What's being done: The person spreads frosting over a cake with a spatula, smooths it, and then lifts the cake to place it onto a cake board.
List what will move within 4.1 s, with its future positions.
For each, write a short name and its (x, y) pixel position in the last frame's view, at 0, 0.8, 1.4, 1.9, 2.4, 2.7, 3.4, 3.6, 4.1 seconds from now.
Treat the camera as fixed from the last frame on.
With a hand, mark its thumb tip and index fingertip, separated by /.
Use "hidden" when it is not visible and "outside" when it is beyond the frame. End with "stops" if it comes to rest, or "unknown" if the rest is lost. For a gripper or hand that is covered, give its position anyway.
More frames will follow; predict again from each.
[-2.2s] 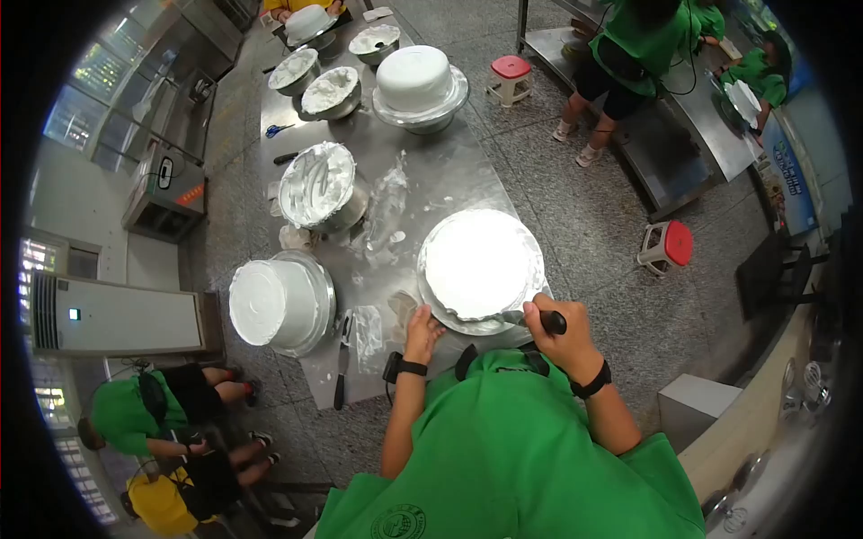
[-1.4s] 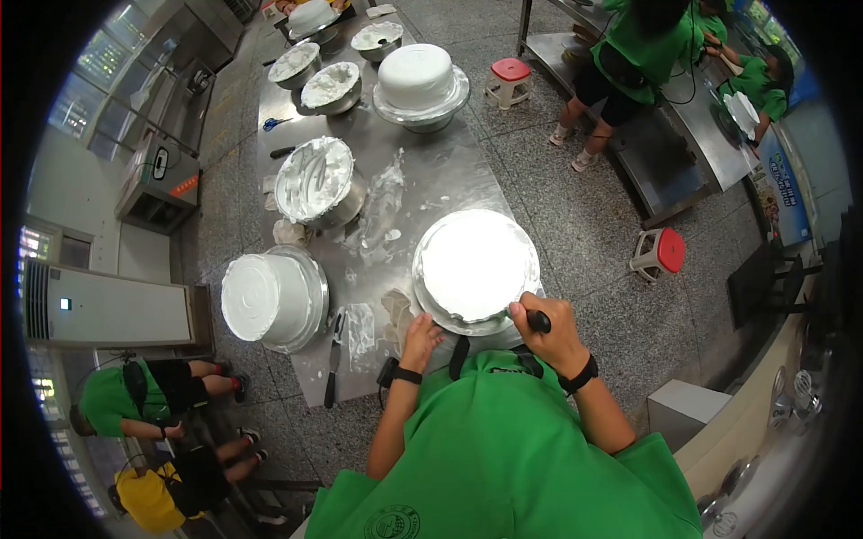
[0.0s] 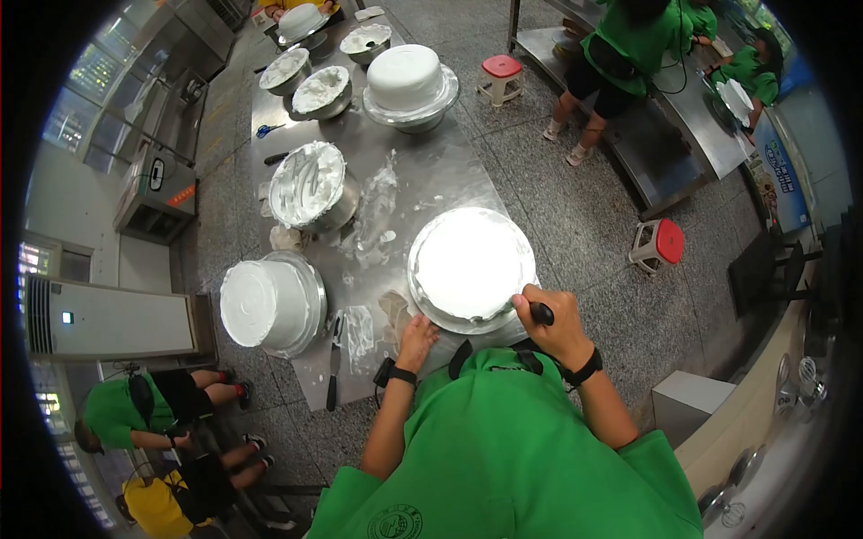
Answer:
long frosting spatula with black handle: (523, 307) (525, 308) (551, 300) (538, 300) (514, 268) (485, 268) (399, 272) (335, 240) (323, 236)
left hand: (426, 317)/(430, 311) (439, 323)/(443, 314) (431, 317)/(435, 310) (419, 311)/(432, 310) (411, 321)/(419, 315) (469, 306)/(483, 287) (422, 298)/(443, 296) (348, 255)/(366, 256) (331, 245)/(346, 250)
right hand: (515, 299)/(531, 310) (526, 294)/(540, 310) (586, 274)/(576, 290) (588, 271)/(576, 287) (570, 274)/(563, 282) (522, 304)/(529, 298) (449, 341)/(448, 316) (432, 350)/(422, 307) (479, 325)/(469, 306)

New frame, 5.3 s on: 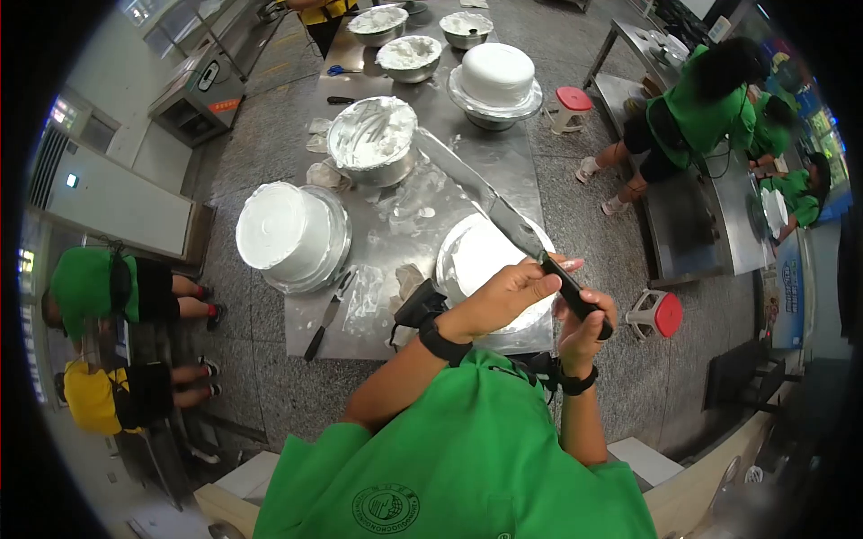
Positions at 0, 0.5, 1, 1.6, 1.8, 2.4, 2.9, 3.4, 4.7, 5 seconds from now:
long frosting spatula with black handle: (523, 236) (624, 320) (582, 303) (578, 320) (572, 325) (548, 322) (533, 324) (538, 320) (558, 324) (556, 323)
left hand: (557, 282)/(573, 279) (418, 279)/(423, 280) (433, 275)/(443, 280) (435, 279)/(443, 281) (436, 284)/(443, 287) (444, 305)/(454, 309) (437, 289)/(447, 291) (441, 297)/(456, 302) stops
right hand: (596, 321)/(581, 294) (655, 349)/(647, 347) (592, 310)/(594, 316) (593, 318)/(586, 332) (579, 322)/(577, 335) (544, 311)/(550, 324) (531, 312)/(541, 331) (538, 308)/(545, 328) (590, 311)/(578, 322) (587, 307)/(574, 319)

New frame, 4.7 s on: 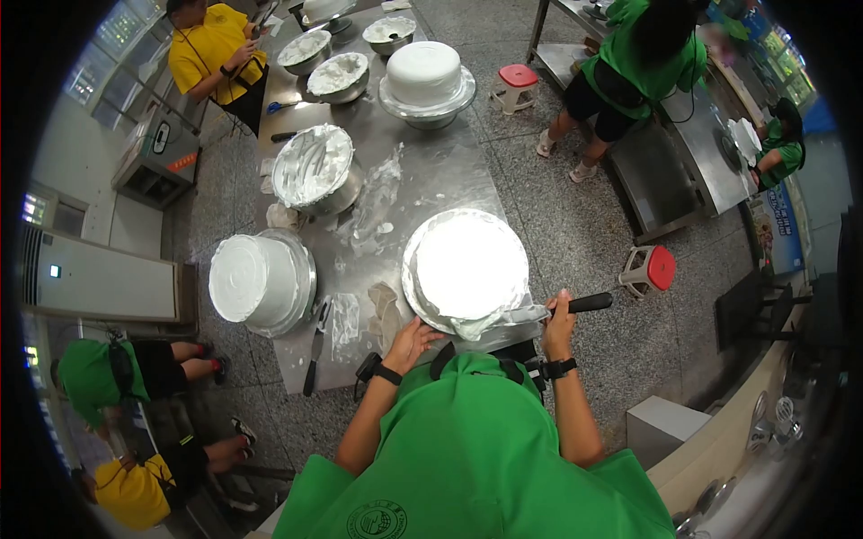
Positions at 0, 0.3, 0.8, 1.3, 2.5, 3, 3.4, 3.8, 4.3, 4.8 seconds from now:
long frosting spatula with black handle: (534, 313) (531, 311) (531, 283) (468, 286) (318, 212) (328, 223) (352, 286) (502, 287) (603, 300) (548, 308)
left hand: (418, 315)/(436, 316) (415, 315)/(434, 314) (413, 322)/(427, 322) (462, 338)/(474, 353) (327, 251)/(320, 247) (350, 263)/(347, 259) (369, 331)/(364, 321) (474, 367)/(471, 317) (387, 298)/(391, 286) (402, 291)/(412, 292)
right hand: (564, 291)/(554, 306) (559, 289)/(549, 304) (574, 272)/(562, 286) (475, 310)/(486, 310) (490, 332)/(481, 315) (489, 331)/(478, 317) (491, 335)/(477, 319) (475, 341)/(461, 328) (625, 322)/(611, 321) (542, 312)/(558, 319)

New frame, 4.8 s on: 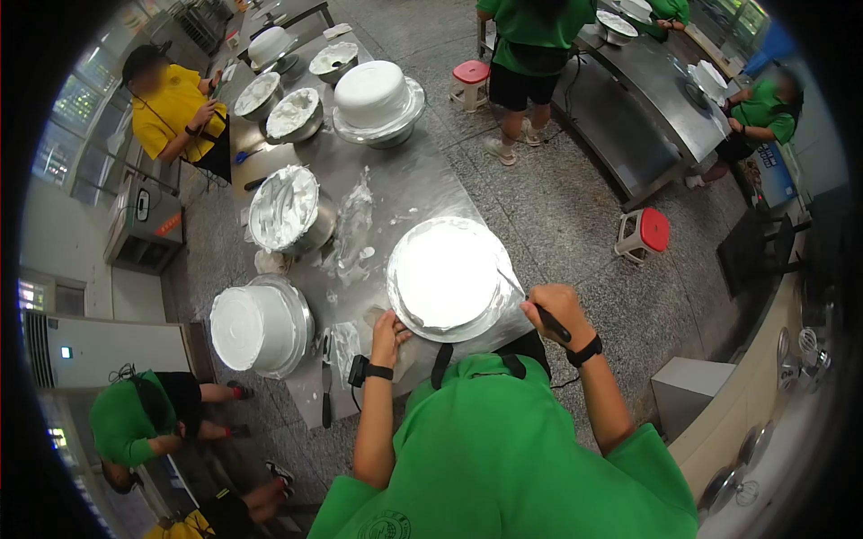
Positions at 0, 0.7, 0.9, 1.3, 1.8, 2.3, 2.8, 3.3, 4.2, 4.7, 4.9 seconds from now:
long frosting spatula with black handle: (529, 300) (525, 311) (524, 306) (516, 303) (514, 307) (523, 297) (527, 287) (537, 284) (521, 276) (517, 266) (492, 278)
left hand: (391, 311)/(402, 309) (414, 333)/(421, 333) (421, 336)/(426, 335) (398, 317)/(406, 312) (414, 332)/(420, 326) (416, 333)/(420, 326) (403, 325)/(410, 320) (398, 320)/(405, 316) (410, 331)/(415, 327) (421, 347)/(427, 348) (455, 352)/(469, 349)
right hand: (523, 306)/(542, 309) (513, 310)/(532, 315) (515, 307)/(535, 312) (503, 299)/(521, 305) (501, 303)/(518, 309) (516, 285)/(538, 297) (538, 254)/(548, 274) (559, 249)/(557, 263) (546, 235)/(547, 250) (570, 250)/(559, 266) (542, 280)/(537, 288)

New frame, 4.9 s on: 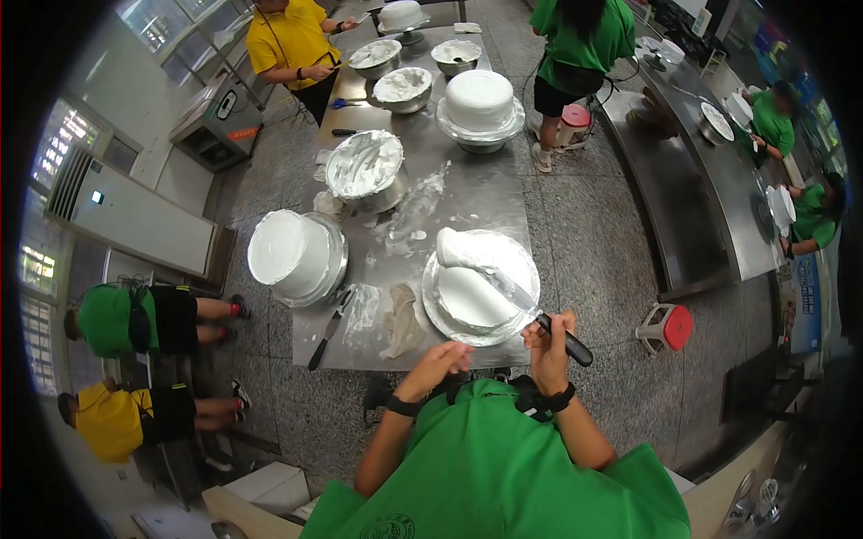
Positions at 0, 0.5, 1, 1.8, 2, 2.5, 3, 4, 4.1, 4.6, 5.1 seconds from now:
long frosting spatula with black handle: (520, 296) (456, 289) (358, 214) (358, 231) (356, 258) (416, 296) (554, 296) (538, 306) (537, 306) (542, 318) (503, 343)
left hand: (461, 348)/(473, 352) (481, 310)/(492, 303) (365, 234)/(380, 239) (363, 244)/(368, 249) (359, 276)/(364, 281) (428, 316)/(438, 321) (462, 322)/(480, 311) (423, 295)/(431, 295) (422, 294)/(431, 294) (422, 289)/(431, 289) (421, 304)/(429, 305)
right hand: (561, 316)/(553, 322) (485, 324)/(495, 316) (470, 331)/(472, 300) (384, 471)/(371, 467) (408, 498)/(436, 505) (462, 387)/(444, 364) (555, 348)/(561, 327) (529, 296)/(541, 306) (531, 292)/(542, 307) (549, 305)/(547, 321) (504, 330)/(514, 349)

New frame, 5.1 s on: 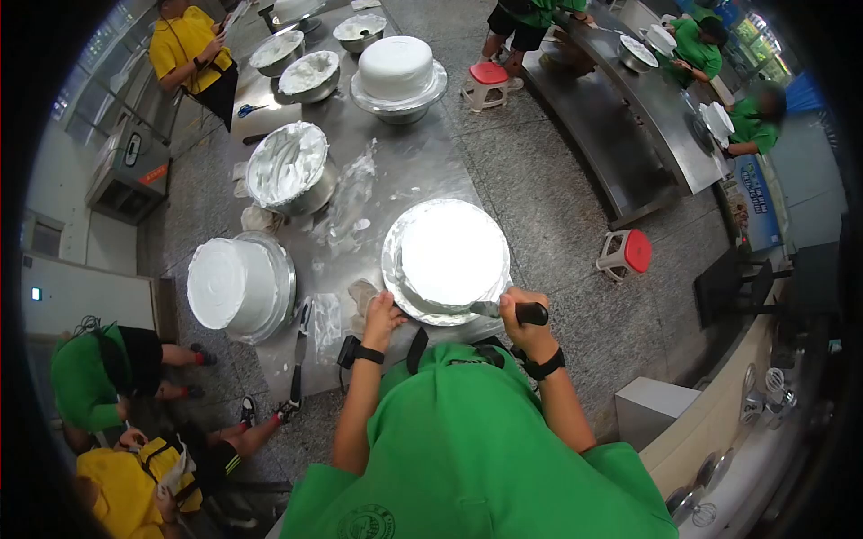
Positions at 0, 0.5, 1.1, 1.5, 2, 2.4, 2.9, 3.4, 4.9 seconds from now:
long frosting spatula with black handle: (502, 310) (503, 295) (500, 294) (509, 292) (518, 289) (503, 293) (511, 292) (506, 294) (326, 250)
left hand: (388, 292)/(396, 291) (388, 292)/(397, 288) (402, 303)/(407, 297) (403, 304)/(408, 299) (403, 304)/(408, 300) (403, 304)/(408, 300) (404, 305)/(409, 302) (395, 306)/(406, 302) (340, 262)/(353, 257)
right hand: (499, 296)/(513, 313) (504, 278)/(517, 296) (500, 280)/(513, 296) (523, 272)/(520, 288) (539, 268)/(530, 284) (514, 271)/(514, 290) (549, 266)/(535, 283) (554, 268)/(540, 281) (428, 317)/(410, 293)

